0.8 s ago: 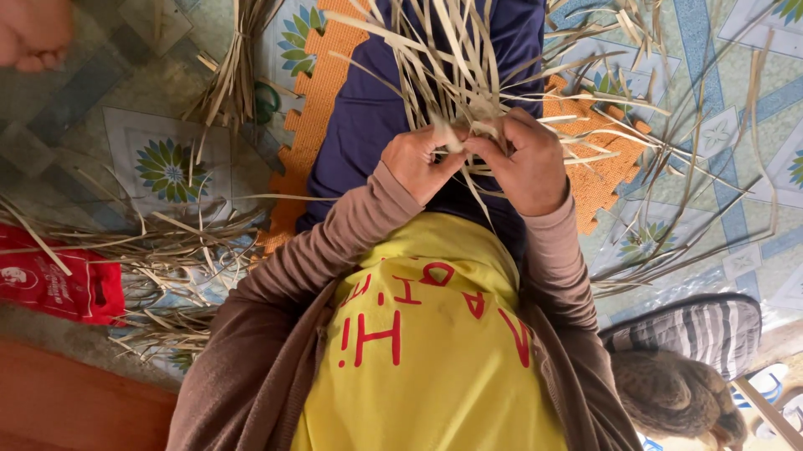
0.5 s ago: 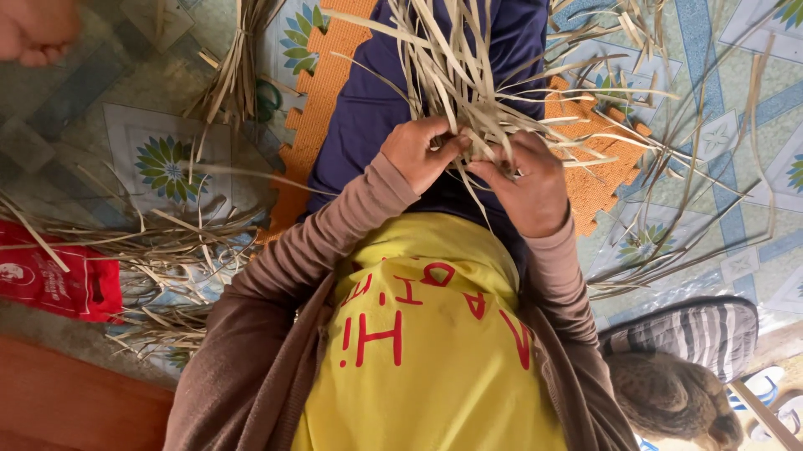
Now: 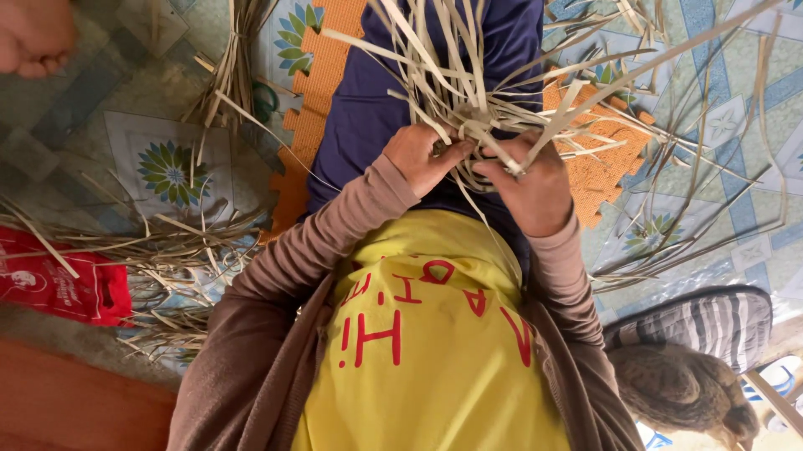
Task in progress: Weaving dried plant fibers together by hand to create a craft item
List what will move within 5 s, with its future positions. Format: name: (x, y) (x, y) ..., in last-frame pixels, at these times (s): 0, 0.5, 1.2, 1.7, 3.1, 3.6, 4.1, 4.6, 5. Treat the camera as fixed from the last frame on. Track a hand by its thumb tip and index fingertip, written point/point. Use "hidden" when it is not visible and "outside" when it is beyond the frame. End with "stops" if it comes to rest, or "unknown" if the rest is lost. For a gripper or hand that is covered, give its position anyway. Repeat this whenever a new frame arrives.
woven dried palm fiber craft: (474, 128) (475, 130) (468, 121) (468, 124) (474, 122) (482, 115) (477, 120) (474, 109) (478, 109)
left hand: (466, 144)/(459, 148) (471, 146)/(454, 157) (472, 143)/(464, 144) (476, 136)/(455, 165) (456, 143)/(456, 143) (479, 143)/(477, 139) (473, 121)/(473, 122) (456, 124)/(458, 124) (459, 124)/(466, 115)
right hand: (477, 162)/(490, 153) (489, 150)/(485, 165) (488, 172)/(490, 159) (474, 159)/(478, 147) (489, 160)/(487, 141) (491, 139)/(492, 138) (484, 107)/(490, 100) (481, 86)/(487, 85) (488, 88)/(493, 86)

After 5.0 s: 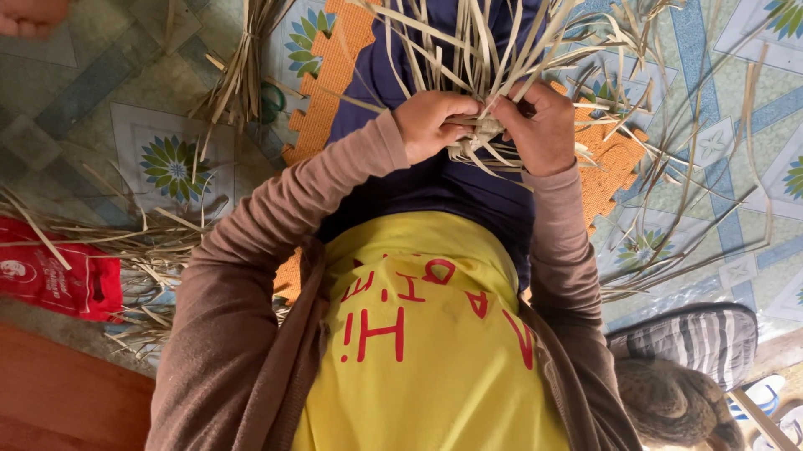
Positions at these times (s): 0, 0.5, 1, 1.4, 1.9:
left hand: (464, 136)/(471, 128) (455, 146)/(456, 132) (454, 150)/(455, 135) (464, 149)/(451, 139) (471, 130)/(470, 135)

